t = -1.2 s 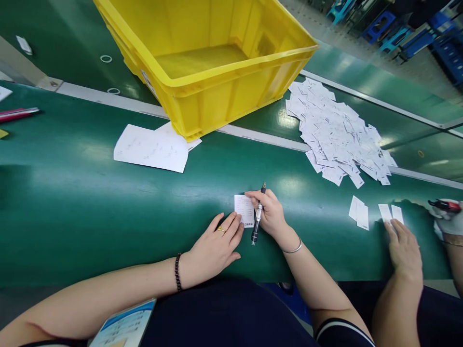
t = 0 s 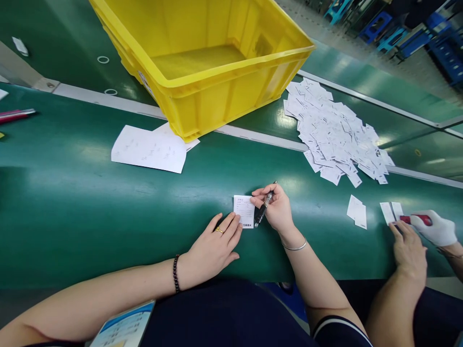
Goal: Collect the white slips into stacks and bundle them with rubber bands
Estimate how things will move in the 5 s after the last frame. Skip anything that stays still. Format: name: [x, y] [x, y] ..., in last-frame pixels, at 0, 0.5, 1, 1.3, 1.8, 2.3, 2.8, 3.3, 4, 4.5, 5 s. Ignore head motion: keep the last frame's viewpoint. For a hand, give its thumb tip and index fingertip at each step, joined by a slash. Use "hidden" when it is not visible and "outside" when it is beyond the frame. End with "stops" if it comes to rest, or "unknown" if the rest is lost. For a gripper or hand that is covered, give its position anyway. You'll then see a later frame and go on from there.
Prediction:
black pen: [265, 203] [264, 205] [327, 192] [275, 205] [268, 211] [266, 211] [266, 212] [260, 210] [324, 192] [286, 199] [267, 209]
white printed slip: [245, 211] [246, 211] [301, 203] [305, 203] [305, 203] [305, 203] [305, 203] [305, 203] [305, 203] [305, 203] hidden
white printed slip: hidden hidden [243, 211] [243, 211] [243, 211] [243, 211] [243, 211] [243, 211] [315, 200] [309, 206] [309, 206]
right hand: [252, 199]/[264, 194] [253, 199]/[264, 196] [314, 179]/[308, 174] [252, 202]/[249, 201] [246, 210]/[245, 213] [244, 210]/[243, 213] [245, 210]/[243, 214] [253, 198]/[246, 195] [321, 185]/[326, 185] [271, 191]/[262, 191] [244, 209]/[243, 211]

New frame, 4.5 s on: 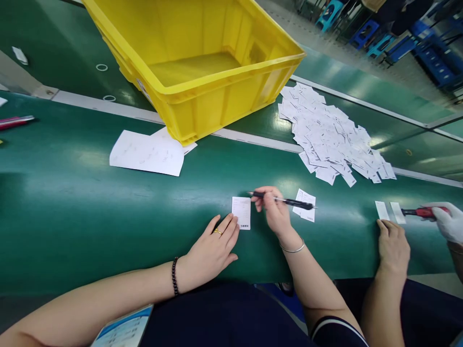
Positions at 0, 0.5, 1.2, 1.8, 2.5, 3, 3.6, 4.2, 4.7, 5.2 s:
black pen: [282, 200] [264, 210] [263, 211] [253, 211] [317, 193] [351, 209] [268, 215] [266, 215] [267, 216] [258, 214]
white printed slip: [241, 213] [241, 213] [241, 213] [241, 213] [299, 200] [313, 213] stops
right hand: [267, 192]/[258, 192] [242, 211]/[241, 213] [243, 210]/[239, 212] [251, 200]/[245, 195] [309, 183]/[320, 185] [332, 191]/[322, 183] [247, 211]/[244, 213] [245, 211]/[242, 214] [246, 211]/[242, 214] [252, 202]/[246, 197]

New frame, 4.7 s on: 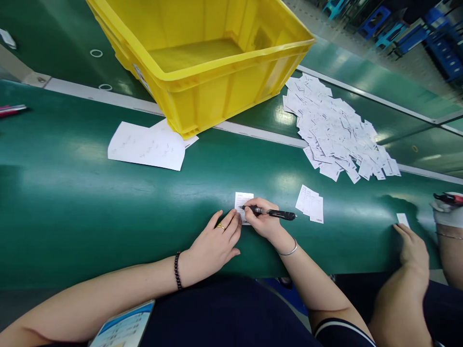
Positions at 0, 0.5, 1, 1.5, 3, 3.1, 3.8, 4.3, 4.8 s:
black pen: [269, 212] [261, 210] [264, 205] [264, 209] [312, 198] [319, 196] [273, 203] [266, 206] [265, 207]
white printed slip: [244, 208] [244, 208] [246, 208] [245, 207] [288, 196] [297, 195] [301, 198] stops
right hand: [248, 207]/[244, 210] [255, 197]/[248, 193] [252, 199]/[260, 192] [254, 201]/[256, 199] [302, 188]/[312, 190] [311, 187]/[323, 189] [249, 204]/[248, 202] [245, 206]/[243, 209] [245, 206]/[242, 209]

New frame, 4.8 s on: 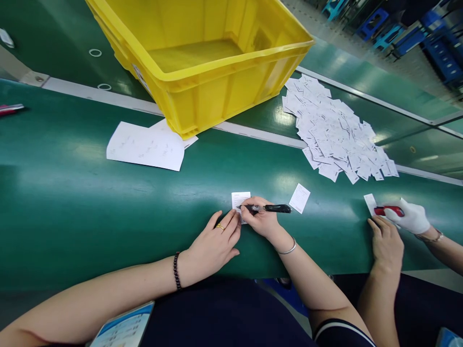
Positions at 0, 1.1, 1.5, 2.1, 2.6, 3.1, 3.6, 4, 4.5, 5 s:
black pen: [264, 207] [256, 208] [258, 205] [330, 195] [270, 211] [267, 211] [265, 211] [265, 212] [259, 206] [328, 195]
white printed slip: [241, 207] [241, 207] [243, 208] [302, 200] [303, 201] [303, 201] [303, 201] [303, 201] [303, 201] hidden
white printed slip: hidden hidden hidden [242, 209] [242, 209] [242, 209] [242, 209] [242, 209] [243, 208] [309, 200]
right hand: [244, 206]/[242, 209] [251, 198]/[243, 191] [246, 200]/[249, 196] [328, 187]/[333, 187] [245, 205]/[243, 200] [245, 207]/[241, 209] [244, 208]/[241, 210] [245, 207]/[242, 209] [248, 201]/[249, 196] [323, 186]/[332, 186]

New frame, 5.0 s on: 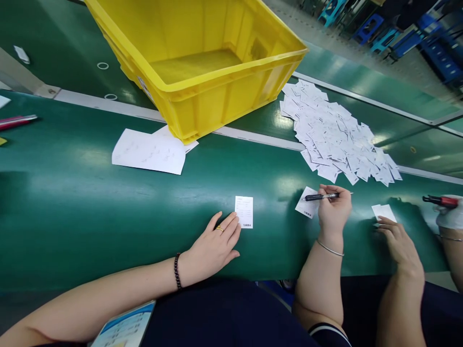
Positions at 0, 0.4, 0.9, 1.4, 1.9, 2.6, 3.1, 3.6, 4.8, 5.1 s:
black pen: [327, 196] [277, 206] [269, 212] [267, 212] [267, 213] [261, 208] [318, 207] [261, 205] [223, 181] [206, 166]
white printed slip: [308, 201] [365, 217] stops
white printed slip: [244, 212] [243, 210] [243, 212] [243, 212] [243, 212] [247, 216] [300, 202] [322, 212] stops
left hand: [241, 252]/[241, 226] [243, 253]/[243, 227] [241, 251]/[243, 229] [241, 251]/[243, 229] [241, 251]/[243, 229] [236, 248]/[242, 232] [233, 240]/[244, 220] [234, 237]/[234, 209] [206, 194]/[211, 190] [199, 188]/[198, 175]
right hand: [321, 187]/[330, 187] [259, 202]/[252, 200] [247, 210]/[244, 211] [245, 211]/[242, 213] [245, 211]/[243, 213] [251, 203]/[259, 197] [321, 196]/[324, 195] [263, 208]/[253, 214] [251, 194]/[246, 187] [252, 195]/[247, 189]

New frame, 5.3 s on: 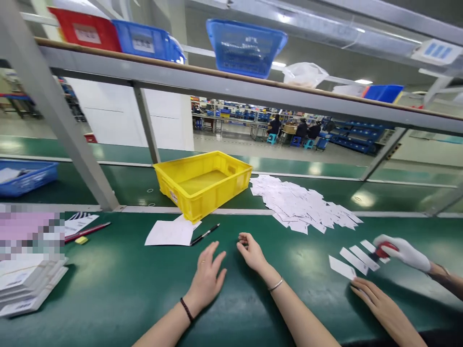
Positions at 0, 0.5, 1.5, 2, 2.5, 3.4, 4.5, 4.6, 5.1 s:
yellow plastic bin: [203, 183] hidden hidden [184, 175] [179, 177] stops
left hand: [220, 267]/[225, 256] [217, 277]/[223, 266] [225, 285]/[227, 275] [219, 279]/[226, 275] [226, 274]/[230, 267] [259, 200]/[252, 195] [275, 190]/[275, 192] [277, 190]/[276, 192] [283, 196]/[281, 194]

